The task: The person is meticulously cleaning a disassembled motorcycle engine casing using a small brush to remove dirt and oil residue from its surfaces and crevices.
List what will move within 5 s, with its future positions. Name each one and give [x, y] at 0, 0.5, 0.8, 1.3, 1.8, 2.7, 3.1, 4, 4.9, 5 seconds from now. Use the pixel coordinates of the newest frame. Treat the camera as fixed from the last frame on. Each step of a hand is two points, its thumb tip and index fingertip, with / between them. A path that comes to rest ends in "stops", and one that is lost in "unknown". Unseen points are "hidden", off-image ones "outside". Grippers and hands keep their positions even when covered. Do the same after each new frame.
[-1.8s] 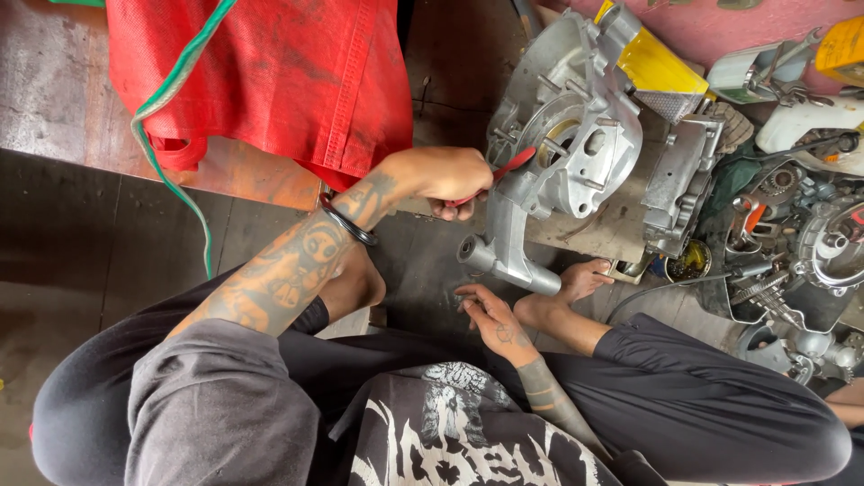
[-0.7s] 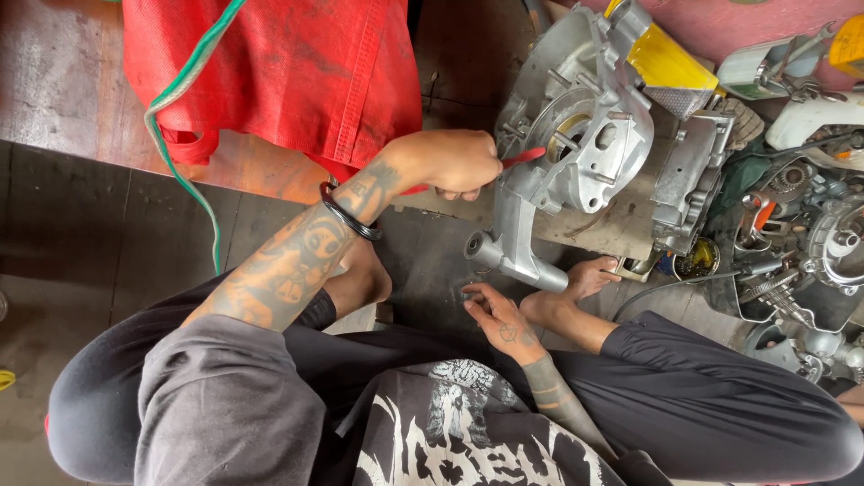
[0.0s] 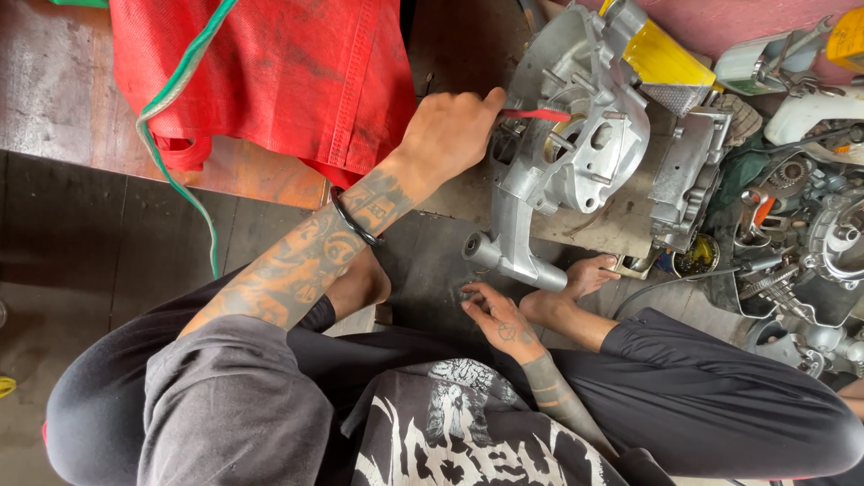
red toothbrush: [524, 115] [529, 101] [544, 110] [507, 147] [498, 117] [501, 137] [499, 166] [513, 116] [502, 185] [497, 173]
left hand: [481, 117]/[495, 98] [495, 107]/[482, 102] [509, 119]/[497, 116] [471, 159]/[462, 162] [460, 120]/[455, 121] [473, 133]/[458, 145] [465, 147]/[459, 163] [484, 104]/[475, 99] [483, 182]/[459, 200] [483, 173]/[458, 193]

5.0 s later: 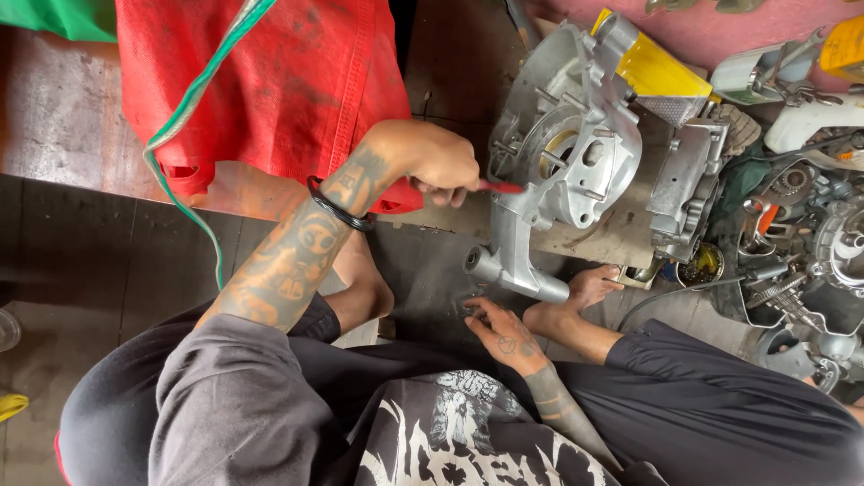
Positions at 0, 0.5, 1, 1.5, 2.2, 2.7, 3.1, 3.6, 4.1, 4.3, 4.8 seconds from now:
red toothbrush: [494, 186] [498, 204] [527, 136] [538, 127] [524, 162] [528, 143] [487, 170] [527, 246] [536, 310] [542, 306] [560, 236]
left hand: [480, 186]/[456, 206] [478, 193]/[458, 214] [500, 156]/[499, 176] [504, 152]/[524, 118] [490, 187]/[499, 172] [489, 172]/[518, 139] [461, 174]/[446, 193] [489, 238]/[461, 261] [504, 331]/[504, 321] [507, 324]/[507, 305] [473, 261]/[500, 199]
right hand: [466, 322]/[462, 307] [465, 324]/[461, 307] [467, 321]/[464, 306] [468, 323]/[465, 307] [466, 323]/[463, 308] [463, 322]/[461, 306] [464, 323]/[459, 306] [461, 328]/[450, 308] [511, 329]/[504, 306] [528, 322]/[514, 303] [569, 265]/[571, 233]

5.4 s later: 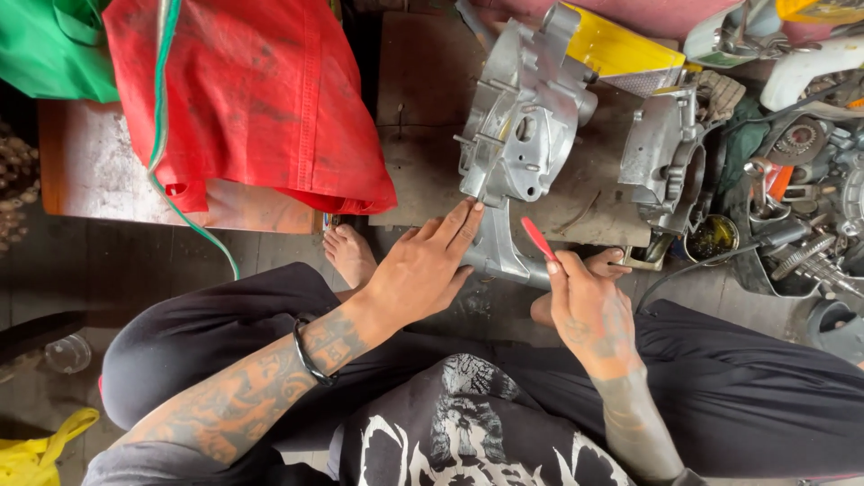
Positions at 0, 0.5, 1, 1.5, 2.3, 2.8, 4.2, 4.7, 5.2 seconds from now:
red toothbrush: [540, 242] [609, 162] [564, 198] [539, 208] [563, 198] [544, 203] [536, 132] [483, 189] [513, 195]
left hand: [463, 268]/[480, 202] [468, 260]/[487, 195] [461, 256]/[484, 201] [467, 250]/[480, 202] [469, 248]/[478, 204] [471, 247]/[478, 204] [470, 246]/[485, 205] [464, 248]/[473, 210] [471, 244]/[471, 210]
right hand: [554, 265]/[555, 255] [621, 185]/[625, 182] [584, 215]/[579, 207] [571, 218]/[556, 209] [583, 211]/[569, 215] [557, 213]/[543, 235] [545, 153]/[554, 144] [499, 202]/[496, 212] [501, 204]/[513, 217]

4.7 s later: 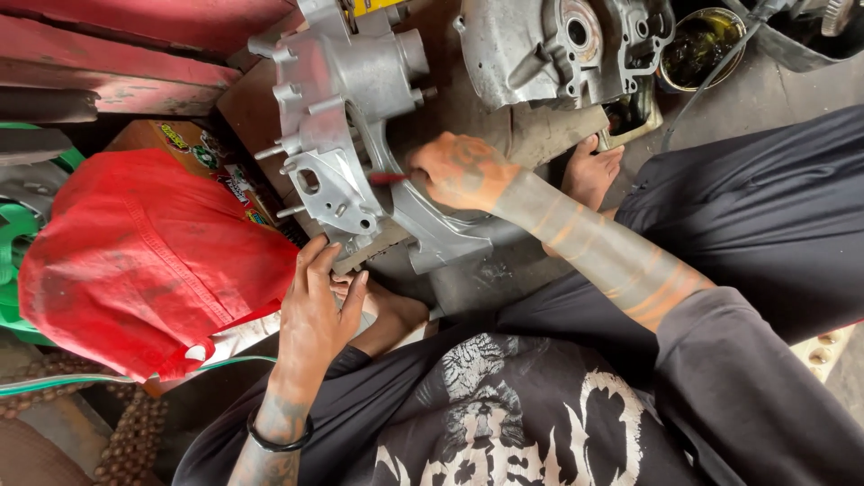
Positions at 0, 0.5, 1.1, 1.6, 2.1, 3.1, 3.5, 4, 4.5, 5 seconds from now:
red toothbrush: [389, 178] [400, 173] [402, 138] [417, 183] [418, 228] [445, 226] [444, 243] [471, 232] [451, 207] [460, 221]
left hand: [364, 275]/[335, 246] [364, 270]/[331, 249] [364, 259]/[339, 241] [361, 244]/[328, 241] [368, 290]/[321, 241] [396, 317]/[387, 278] stops
right hand: [413, 177]/[420, 185] [394, 193]/[418, 192] [432, 149]/[432, 142] [431, 194]/[435, 186] [434, 221]/[437, 218] [461, 206]/[472, 203] [458, 213]/[471, 210] [478, 220]/[506, 215] [476, 209]/[490, 211] [473, 216]/[491, 219]

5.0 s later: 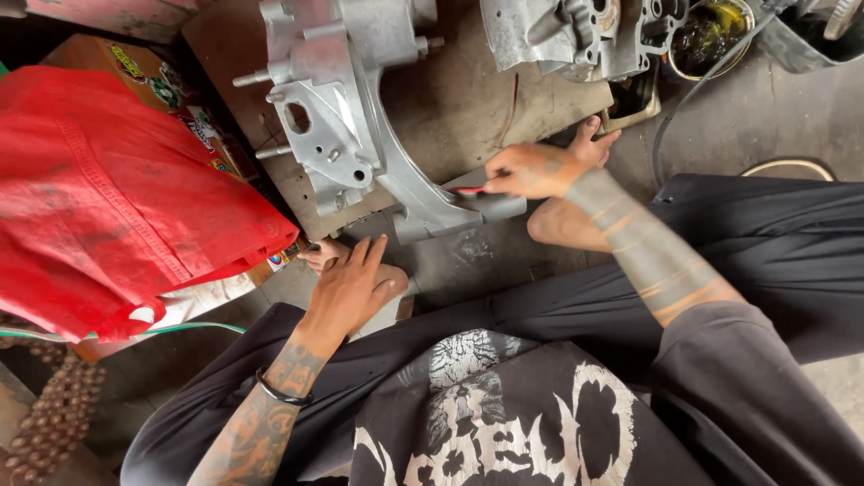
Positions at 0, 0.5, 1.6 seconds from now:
red toothbrush: [474, 190] [478, 173] [517, 173]
left hand: [387, 283]/[381, 239] [389, 283]/[382, 237] [409, 231]/[385, 228]
right hand: [488, 186]/[507, 192] [499, 177]/[508, 179] [507, 207]/[527, 194]

